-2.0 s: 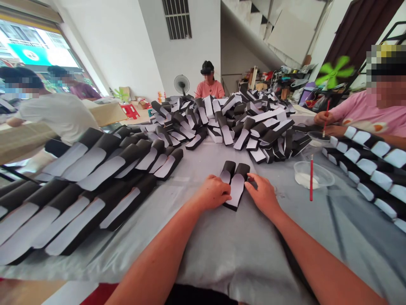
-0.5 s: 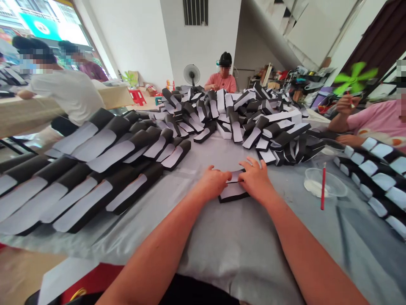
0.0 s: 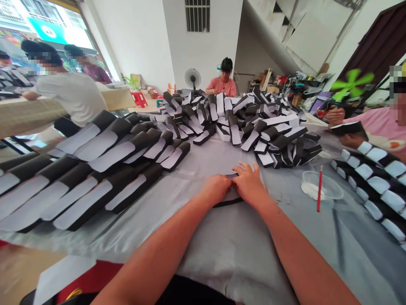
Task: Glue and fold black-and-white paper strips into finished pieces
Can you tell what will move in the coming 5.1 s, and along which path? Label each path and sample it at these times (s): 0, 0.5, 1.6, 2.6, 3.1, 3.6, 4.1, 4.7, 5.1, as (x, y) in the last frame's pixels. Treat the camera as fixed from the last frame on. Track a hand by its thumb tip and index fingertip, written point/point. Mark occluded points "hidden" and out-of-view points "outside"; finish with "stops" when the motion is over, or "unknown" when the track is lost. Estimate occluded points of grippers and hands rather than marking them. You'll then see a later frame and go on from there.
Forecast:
joined pair of black-and-white paper slippers: (231, 189) (231, 189) (233, 171) (231, 167) (231, 169) (218, 167) stops
left hand: (229, 187)/(228, 189) (229, 187)/(229, 190) (224, 172)/(225, 177) (223, 168)/(223, 172) (223, 169)/(223, 174) (222, 168)/(220, 170) (218, 165)/(222, 169) stops
right hand: (236, 180)/(232, 186) (236, 181)/(231, 186) (253, 155)/(246, 159) (252, 166)/(249, 162) (252, 166)/(252, 165) (247, 158)/(246, 162) (224, 176)/(223, 170) (223, 179)/(222, 171) (223, 180)/(222, 172)

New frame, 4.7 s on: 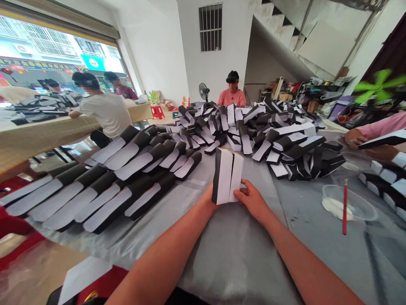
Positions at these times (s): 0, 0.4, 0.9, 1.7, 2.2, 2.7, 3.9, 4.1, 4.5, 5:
joined pair of black-and-white paper slippers: (227, 176) (228, 176) (228, 177) (228, 177) (233, 180) (233, 180) (233, 180) (233, 181) (230, 173) (235, 192)
left hand: (229, 176)/(234, 180) (229, 177)/(234, 181) (227, 177)/(235, 180) (231, 178)/(236, 180) (236, 181)/(240, 183) (236, 181)/(239, 183) (236, 182)/(239, 184) (237, 182)/(237, 185) (223, 177)/(223, 182) (235, 194)/(238, 201)
right hand: (233, 191)/(233, 182) (233, 192)/(233, 183) (234, 191)/(233, 182) (233, 192)/(234, 182) (239, 183)/(237, 179) (239, 184)/(237, 179) (239, 183)/(237, 179) (239, 183)/(238, 178) (251, 179)/(252, 175) (245, 190)/(239, 192)

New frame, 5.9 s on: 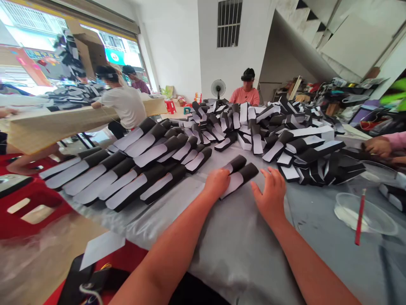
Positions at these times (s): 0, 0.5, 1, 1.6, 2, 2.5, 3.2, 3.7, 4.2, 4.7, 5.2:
joined pair of black-and-white paper slippers: (236, 176) (204, 153) (195, 150) (192, 145) stops
black-and-white paper slipper: (256, 139) (256, 139) (256, 139) (256, 139) (256, 139) (256, 139) (256, 139) (256, 139) (260, 140) (257, 145) (247, 167)
black-and-white paper slipper: (277, 147) (277, 147) (277, 147) (277, 147) (277, 147) (277, 147) (277, 147) (277, 147) (277, 147) (274, 151) (267, 175)
left hand: (227, 177)/(228, 179) (199, 156)/(200, 157) (191, 152)/(193, 152) (187, 149)/(189, 149) (189, 151)/(190, 150) (207, 147)/(207, 147) (230, 156)/(234, 156) (252, 160)/(255, 157) (271, 164)/(266, 160) (262, 165)/(259, 164) (247, 187)/(251, 182)
right hand: (253, 181)/(258, 170) (252, 185)/(256, 177) (252, 188)/(256, 180) (253, 188)/(255, 181) (253, 188)/(254, 181) (253, 188)/(254, 181) (253, 188)/(252, 182) (253, 188)/(253, 182) (254, 188)/(252, 182) (253, 188)/(252, 183) (257, 187)/(256, 177)

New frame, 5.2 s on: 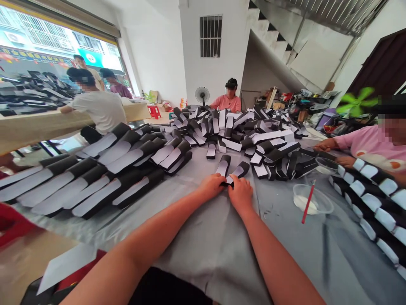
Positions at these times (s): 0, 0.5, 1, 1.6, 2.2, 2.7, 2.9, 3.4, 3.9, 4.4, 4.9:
black-and-white paper slipper: (223, 168) (220, 171) (215, 167) (221, 166) (215, 168) (214, 168) (213, 169) (217, 170) (223, 170) stops
black-and-white paper slipper: (238, 174) (231, 174) (228, 174) (229, 176) (230, 171) stops
red glue brush: (308, 202) (308, 202) (308, 202) (308, 202) (308, 206) (310, 192) (311, 187) (278, 188) (265, 191) stops
left hand: (222, 187)/(227, 182) (223, 182)/(219, 176) (210, 177)/(219, 172) (217, 173)/(215, 165) (214, 169)/(214, 170) (215, 168)/(212, 173) (215, 171)/(213, 172) (220, 178)/(221, 171) (223, 178)/(224, 172) stops
right hand: (231, 186)/(230, 177) (232, 188)/(231, 183) (231, 188)/(232, 178) (238, 184)/(235, 179) (305, 187)/(306, 186) unknown

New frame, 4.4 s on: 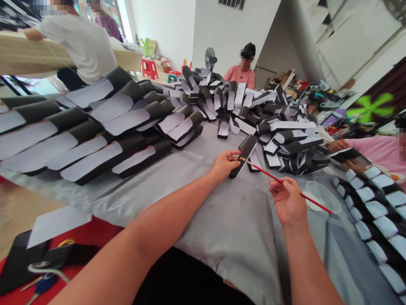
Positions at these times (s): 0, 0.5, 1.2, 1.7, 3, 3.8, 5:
black-and-white paper slipper: (242, 157) (242, 156) (241, 157) (241, 156) (239, 154) (225, 138) (226, 152)
red glue brush: (287, 186) (285, 186) (284, 185) (285, 186) (308, 191) (323, 194) (318, 194)
left hand: (241, 164)/(242, 154) (241, 164)/(240, 153) (241, 164)/(240, 153) (241, 163)/(240, 153) (236, 160)/(237, 151) (222, 150)/(231, 147) (223, 158)/(230, 150)
right hand: (282, 181)/(283, 181) (281, 182)/(282, 181) (279, 183)/(280, 181) (280, 184)/(281, 182) (301, 184)/(300, 181) (326, 195)/(315, 190) (322, 197)/(311, 191)

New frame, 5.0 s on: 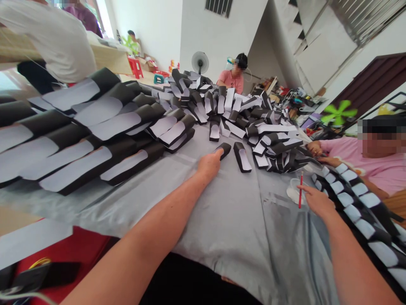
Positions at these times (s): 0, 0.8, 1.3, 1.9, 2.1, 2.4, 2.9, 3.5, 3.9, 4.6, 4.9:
black-and-white paper slipper: (219, 155) (219, 155) (218, 156) (218, 156) (219, 157) (223, 159) stops
red glue brush: (301, 190) (308, 195) stops
left hand: (216, 160)/(222, 152) (218, 157)/(222, 153) (210, 153)/(217, 149) (207, 154)/(207, 149) (209, 159)/(211, 151) (216, 162)/(219, 153) (219, 161)/(220, 154) (222, 164)/(223, 158) (222, 164)/(224, 157) (228, 164)/(233, 157) (228, 162)/(232, 155)
right hand: (304, 192)/(295, 187) (302, 192)/(299, 189) (300, 190)/(301, 187) (245, 175)/(242, 167) (243, 173)/(237, 166) (236, 173)/(232, 165) (235, 174)/(234, 168) (233, 176)/(228, 176) (232, 177)/(227, 176) (238, 174)/(232, 171) (238, 170)/(238, 167)

